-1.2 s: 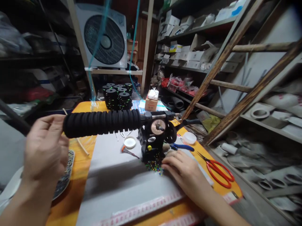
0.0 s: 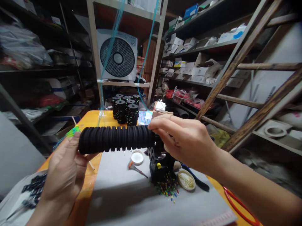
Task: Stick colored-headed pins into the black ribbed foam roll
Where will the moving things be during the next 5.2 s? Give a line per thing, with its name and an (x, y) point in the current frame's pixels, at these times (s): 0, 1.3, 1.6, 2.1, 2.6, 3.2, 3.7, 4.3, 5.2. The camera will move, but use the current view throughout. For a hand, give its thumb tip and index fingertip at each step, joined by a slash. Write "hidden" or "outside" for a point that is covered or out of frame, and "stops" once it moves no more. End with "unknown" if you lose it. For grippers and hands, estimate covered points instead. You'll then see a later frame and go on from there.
red-headed pin: hidden hidden (174, 192) (170, 158) (146, 129) (143, 133) (148, 135) stops
yellow-headed pin: hidden hidden hidden hidden hidden hidden (181, 205) (172, 171) (142, 130)
left hand: (84, 128)/(88, 129) (81, 128)/(86, 126) (82, 126)/(86, 124) (81, 127)/(87, 127) (80, 128)/(85, 131) (80, 128)/(86, 129) (77, 127)/(82, 127) (77, 127)/(86, 127) (80, 127)/(88, 129)
right hand: (160, 128)/(150, 129) (184, 198)/(186, 204) (179, 191)/(175, 193) (179, 160)/(174, 162) (156, 132)/(149, 131) (153, 133)/(146, 133) (181, 200)/(182, 204) (181, 174)/(175, 176) (148, 133)/(145, 134)

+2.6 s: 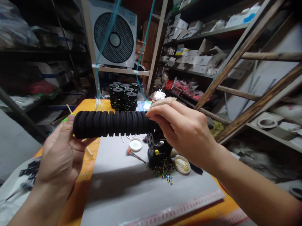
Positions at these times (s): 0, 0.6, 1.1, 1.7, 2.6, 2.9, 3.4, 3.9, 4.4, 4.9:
yellow-headed pin: hidden hidden (176, 186) (170, 156) (141, 116) (139, 116) (142, 121) stops
yellow-headed pin: hidden hidden hidden hidden hidden hidden (166, 178) (166, 173) (136, 116) (135, 118)
left hand: (74, 113)/(80, 117) (74, 113)/(81, 115) (71, 112)/(77, 112) (71, 112)/(81, 112) (74, 112)/(83, 114) (74, 112)/(81, 118) (86, 118)/(80, 118) (75, 112)/(81, 114) (77, 114)/(78, 124) (80, 116)/(80, 123)
right hand: (156, 118)/(149, 117) (153, 119)/(145, 119) (177, 182)/(177, 186) (179, 159)/(173, 161) (149, 118)/(146, 118) (145, 119)/(139, 123) (169, 174)/(169, 179) (173, 171)/(169, 176) (145, 116)/(138, 117) (144, 121)/(135, 125)

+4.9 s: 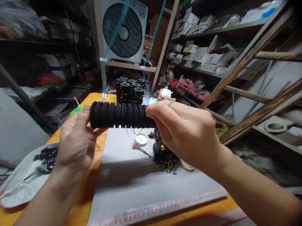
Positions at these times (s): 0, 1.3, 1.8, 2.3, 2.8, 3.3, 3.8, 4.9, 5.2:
white-headed pin: hidden (175, 159) (144, 110) (143, 111) (139, 115) (144, 114) stops
red-headed pin: hidden hidden hidden hidden hidden hidden (167, 168) (135, 114) (137, 115)
left hand: (97, 105)/(93, 113) (92, 102)/(93, 108) (97, 104)/(93, 110) (97, 104)/(96, 109) (98, 105)/(93, 111) (89, 101)/(94, 107) (97, 104)/(94, 109) stops
right hand: (158, 114)/(149, 117) (180, 160)/(177, 162) (153, 109)/(151, 108) (151, 110)/(148, 112) (150, 114)/(140, 121) (178, 176)/(176, 183) (172, 166)/(170, 171) (143, 114)/(138, 114) (145, 122)/(142, 113)

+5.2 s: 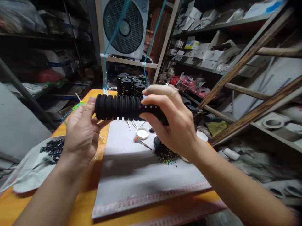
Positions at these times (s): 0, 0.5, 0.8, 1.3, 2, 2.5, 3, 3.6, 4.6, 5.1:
black ribbed foam roll: (131, 109) (128, 109) (130, 109) (130, 108) (122, 108) (132, 109) (133, 109) (131, 109) (124, 108) (133, 109)
dark-headed pin: hidden (177, 169) (174, 158) (134, 101) (121, 105) hidden hidden hidden hidden hidden
green-headed pin: hidden hidden hidden hidden hidden hidden (154, 152) (140, 115) (128, 105) (129, 106)
left hand: (102, 96)/(100, 102) (91, 94)/(97, 99) (94, 96)/(98, 104) (101, 94)/(98, 108) (104, 97)/(99, 106) (99, 95)/(98, 105) (103, 98)/(100, 104) (99, 92)/(99, 105) (100, 95)/(97, 108) (99, 93)/(99, 105)
right hand: (148, 113)/(145, 105) (179, 167)/(179, 168) (180, 157)/(176, 161) (142, 101)/(139, 97) (132, 110)/(126, 113) (164, 153)/(154, 156) (162, 155)/(154, 155) (146, 117)/(144, 117) (132, 103)/(129, 105) (156, 150)/(155, 155)

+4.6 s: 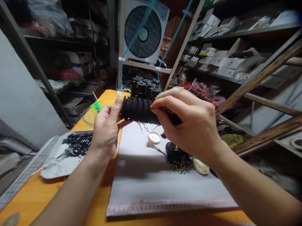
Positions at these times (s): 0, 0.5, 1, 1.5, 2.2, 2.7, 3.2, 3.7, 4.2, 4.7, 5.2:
black ribbed foam roll: (146, 110) (154, 112) (154, 112) (154, 111) (144, 111) (139, 110) (154, 112) (152, 112) (141, 111) (131, 111) (155, 113)
green-headed pin: hidden hidden (169, 164) (161, 130) (146, 105) (143, 106) (146, 107) stops
red-headed pin: hidden hidden hidden hidden hidden hidden (170, 172) (166, 116) (141, 103) (130, 102) (141, 107)
green-headed pin: hidden hidden hidden hidden hidden hidden hidden (170, 183) (170, 183) (170, 183) (162, 180)
left hand: (128, 97)/(119, 109) (127, 95)/(121, 105) (128, 95)/(122, 102) (128, 95)/(120, 106) (128, 98)/(121, 106) (128, 97)/(121, 107) (127, 97)/(121, 106) (126, 97)/(119, 108) (127, 97)/(121, 107) (128, 97)/(121, 111) (127, 96)/(119, 107)
right hand: (158, 107)/(154, 109) (174, 157)/(172, 161) (176, 165)/(171, 169) (168, 133)/(163, 134) (152, 102)/(149, 104) (150, 105)/(145, 107) (174, 170)/(172, 171) (173, 121)/(171, 120) (149, 101)/(142, 102) (155, 105)/(139, 115) (167, 175)/(161, 181)

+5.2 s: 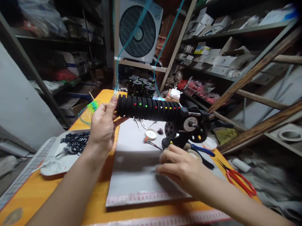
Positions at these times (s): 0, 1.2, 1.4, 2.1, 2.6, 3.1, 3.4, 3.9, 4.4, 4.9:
black ribbed foam roll: (149, 109) (136, 110) (134, 110) (125, 108) (149, 109) (148, 109) (139, 110) (128, 110) (127, 109) (124, 108)
green-headed pin: (156, 171) (123, 100) (122, 100) (125, 101) (129, 103) (129, 103) (129, 103) hidden hidden hidden
colored-headed pin: hidden hidden hidden hidden (161, 157) (160, 154) (131, 101) (120, 99) (120, 100) (120, 102)
right hand: (162, 166)/(156, 172) (128, 98)/(128, 100) (129, 98)/(128, 100) (130, 98)/(129, 102) (167, 158)/(160, 159) (167, 153)/(164, 155) (136, 100)/(133, 101) (125, 95)/(123, 99) (128, 97)/(123, 99) (124, 101)/(123, 99)

